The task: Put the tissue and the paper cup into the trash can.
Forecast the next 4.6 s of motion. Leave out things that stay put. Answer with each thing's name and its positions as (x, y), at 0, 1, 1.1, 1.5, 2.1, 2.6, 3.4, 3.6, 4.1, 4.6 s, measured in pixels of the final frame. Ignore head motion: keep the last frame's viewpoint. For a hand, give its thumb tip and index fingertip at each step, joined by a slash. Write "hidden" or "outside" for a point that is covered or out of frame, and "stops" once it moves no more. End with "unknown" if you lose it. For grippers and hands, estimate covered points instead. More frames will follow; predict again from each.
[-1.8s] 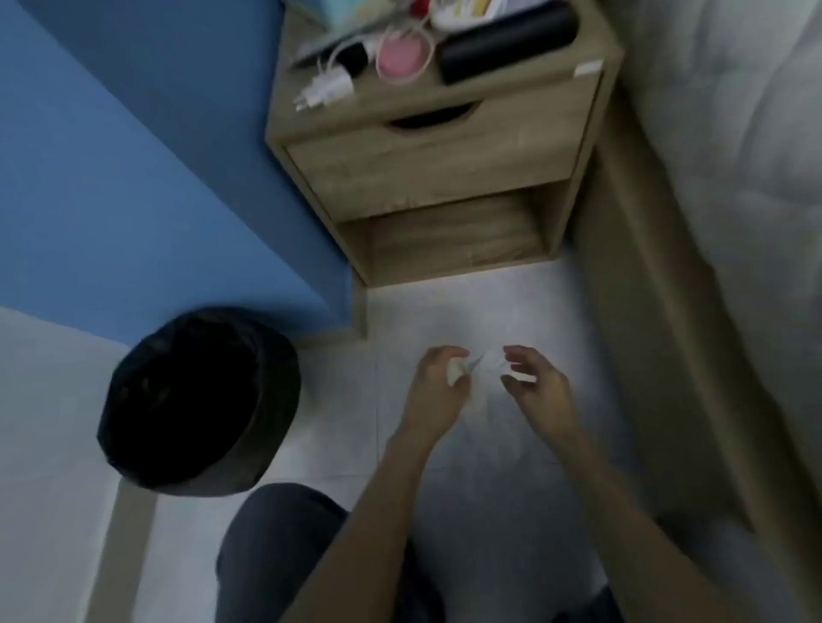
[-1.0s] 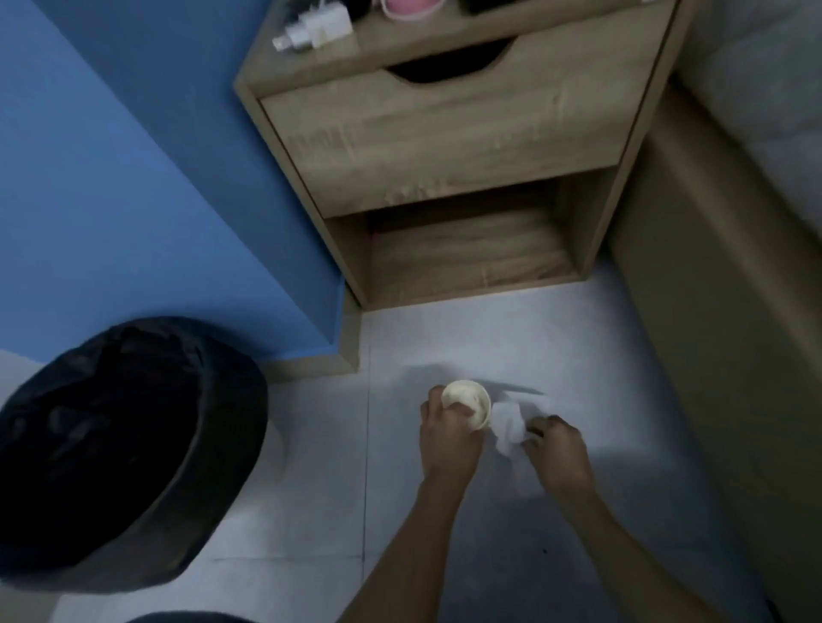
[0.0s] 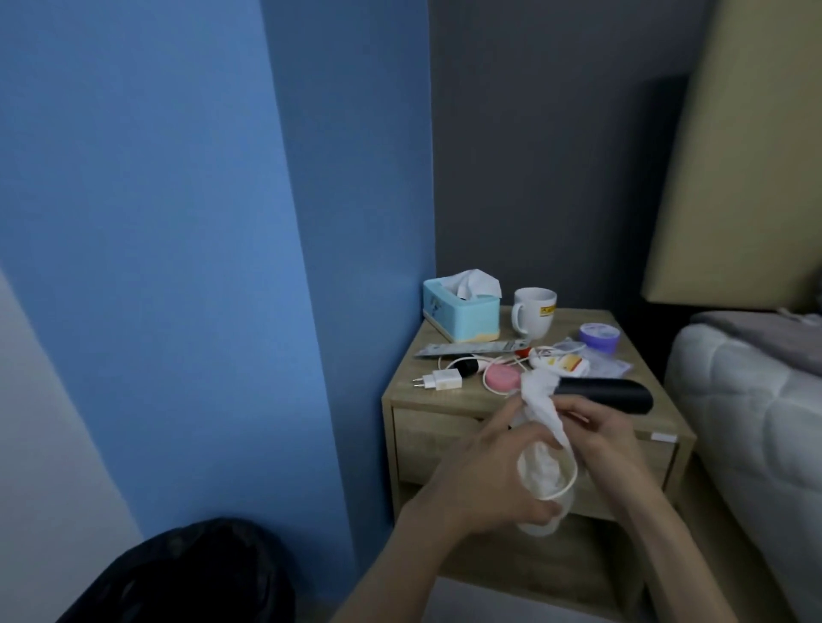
white paper cup: (546, 475) (530, 396) (525, 387) (492, 369) (476, 365) stops
crumpled white tissue: (541, 401) (452, 370) (448, 373) (439, 375) (438, 375) (433, 371) (405, 375) (405, 375) (406, 378) (408, 319)
left hand: (560, 508)/(562, 442) (446, 373)/(444, 350) (435, 373)/(441, 363) (439, 381)/(438, 372) (426, 379)/(425, 372) (437, 392)/(433, 376) (435, 438)/(444, 413) (423, 413)/(420, 386) (437, 419)/(445, 391) (422, 390)/(449, 378)
right hand: (544, 419)/(534, 402) (503, 416)/(551, 352) (498, 407)/(545, 345) (467, 385)/(509, 336) (456, 382)/(491, 339) (458, 383)/(500, 340) (521, 494)/(524, 464) (523, 529)/(537, 499) (495, 441)/(510, 397) (501, 379)/(516, 335)

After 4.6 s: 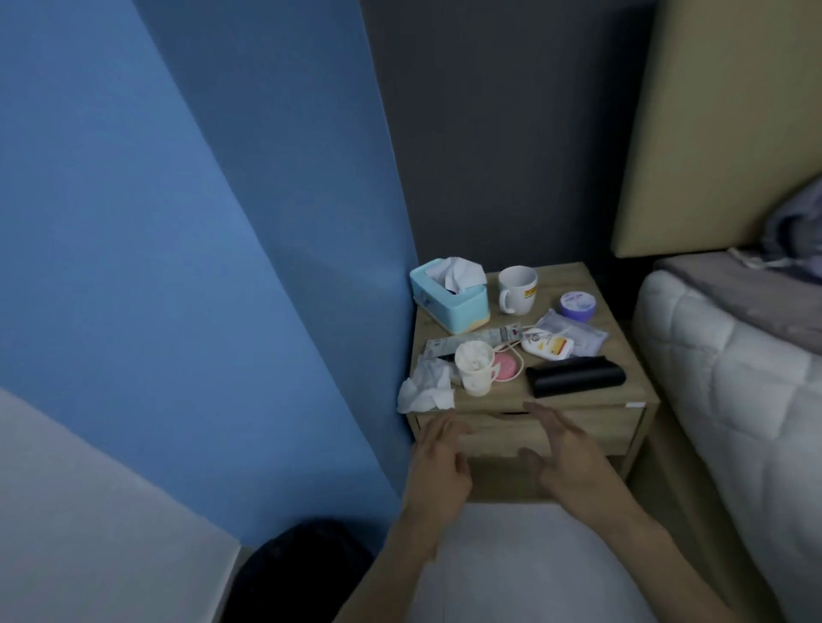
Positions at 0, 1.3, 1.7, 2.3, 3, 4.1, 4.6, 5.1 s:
white paper cup: (475, 367) (475, 367) (475, 367) (475, 367) (475, 367) (475, 367) (473, 360) (479, 348)
trash can with black liner: (298, 575) (298, 575) (298, 575) (295, 615) outside (559, 609) stops
left hand: (456, 456)/(473, 432) (93, 508)/(90, 476) (277, 616)/(257, 605) outside outside (515, 375)/(477, 358) (493, 357)/(474, 363) (497, 345)/(479, 351)
right hand: (520, 448)/(523, 398) (155, 420)/(115, 425) (301, 570)/(269, 572) (363, 599)/(368, 604) outside (556, 356)/(542, 344) (587, 384)/(580, 376) (544, 350)/(536, 342)

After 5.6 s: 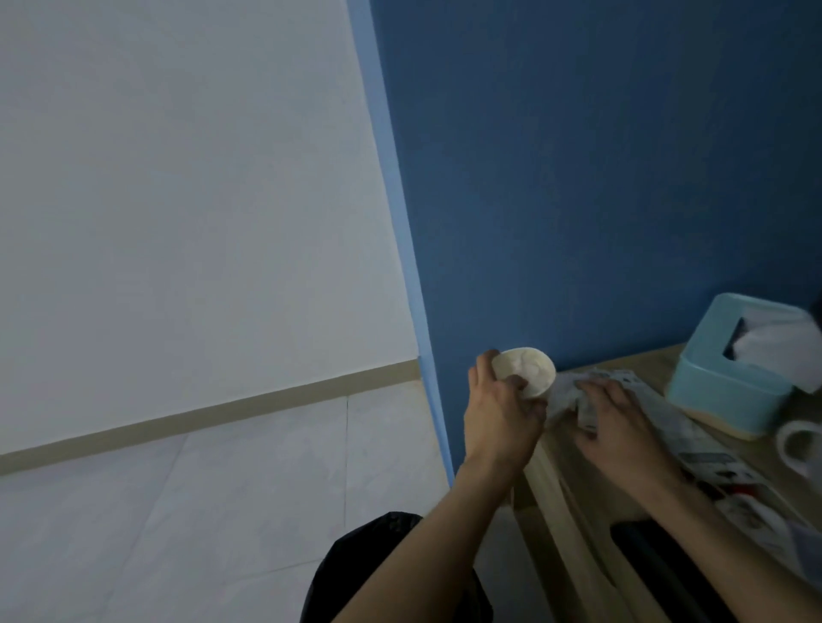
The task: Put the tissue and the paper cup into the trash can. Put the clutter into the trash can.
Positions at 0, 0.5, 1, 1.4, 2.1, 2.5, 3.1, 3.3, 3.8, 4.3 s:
white paper cup: (524, 378) (436, 399) (343, 581) (354, 619) hidden hidden hidden hidden hidden hidden
crumpled white tissue: (568, 397) (543, 399) (433, 542) (444, 606) (438, 615) stops
flat printed sachet: (674, 430) (674, 430) (674, 430) (674, 430) (674, 430) (641, 404) (595, 391) (489, 435) outside outside
left hand: (542, 394)/(527, 380) (450, 414)/(439, 402) (357, 593)/(345, 585) outside (487, 486)/(476, 452) (604, 513)/(556, 452) (539, 488)/(524, 447) (431, 523)/(429, 485) outside/(320, 611) (375, 596)/(386, 555)
right hand: (577, 432)/(580, 383) (530, 422)/(524, 410) (408, 595)/(394, 573) outside (524, 470)/(507, 442) (658, 450)/(686, 433) (613, 439)/(621, 428) (500, 479)/(508, 492) outside (433, 566)/(436, 554)

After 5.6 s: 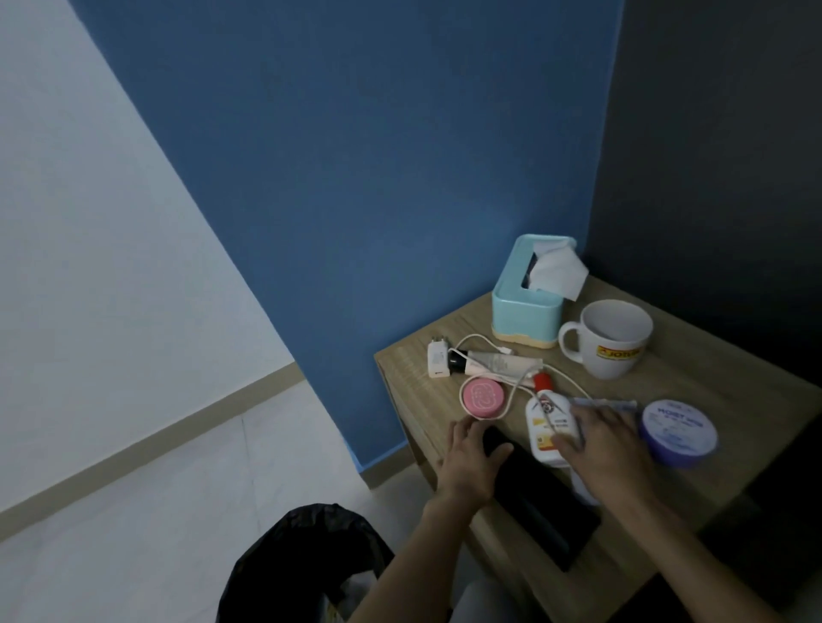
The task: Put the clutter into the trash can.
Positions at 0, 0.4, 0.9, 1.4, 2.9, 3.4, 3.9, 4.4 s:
trash can with black liner: (306, 569) (306, 569) (306, 569) (306, 569) (306, 569) (306, 569) (304, 599) (251, 458)
left hand: (512, 445)/(494, 419) (516, 443)/(496, 420) (529, 437)/(494, 418) (515, 445)/(493, 419) (509, 435)/(491, 414) (296, 583)/(287, 561) outside (224, 517)/(227, 499)
right hand: (555, 436)/(569, 411) (509, 409)/(520, 382) (528, 434)/(523, 405) (529, 435)/(525, 408) (527, 457)/(538, 405) (349, 578)/(352, 522) (335, 609)/(350, 568) (278, 457)/(292, 438)

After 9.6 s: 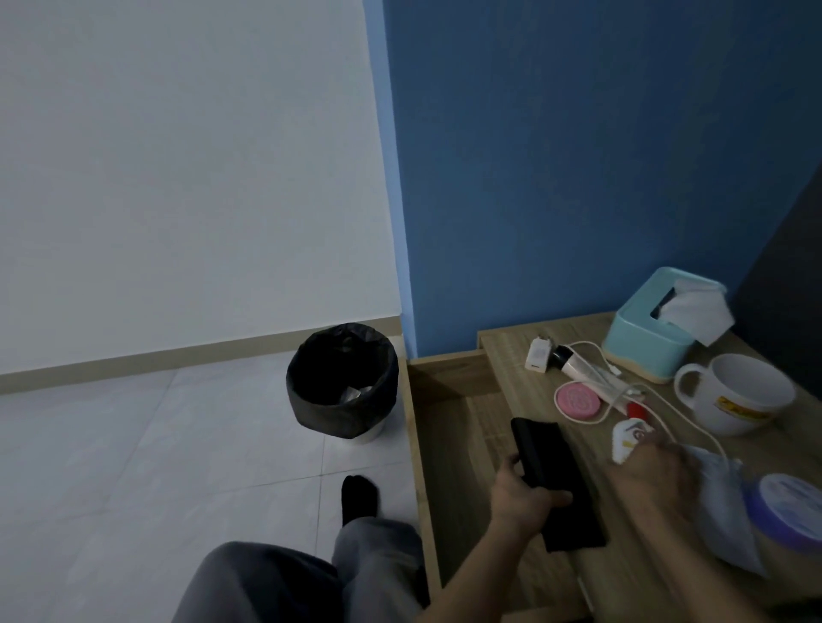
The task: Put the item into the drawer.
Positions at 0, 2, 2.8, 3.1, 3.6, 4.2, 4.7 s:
long black case: (557, 483) (434, 559) (465, 555) stops
white bottle with red cap: (633, 438) (480, 565) (503, 557) stops
pale plastic wipes pack: (726, 507) (726, 507) (726, 507) (671, 516) (576, 518) (437, 461) hidden
round purple jar: (786, 511) (786, 511) (786, 511) (766, 526) (644, 544) (481, 468) hidden
left hand: (569, 502)/(523, 457) (462, 542)/(431, 515) (741, 576)/(717, 521) (736, 608)/(670, 553) (572, 539)/(537, 501) (433, 482)/(423, 479) unknown
right hand: (605, 469)/(652, 455) (480, 541)/(490, 533) (770, 529)/(821, 501) (730, 536)/(795, 528) (611, 574)/(653, 519) (462, 486)/(486, 446) unknown

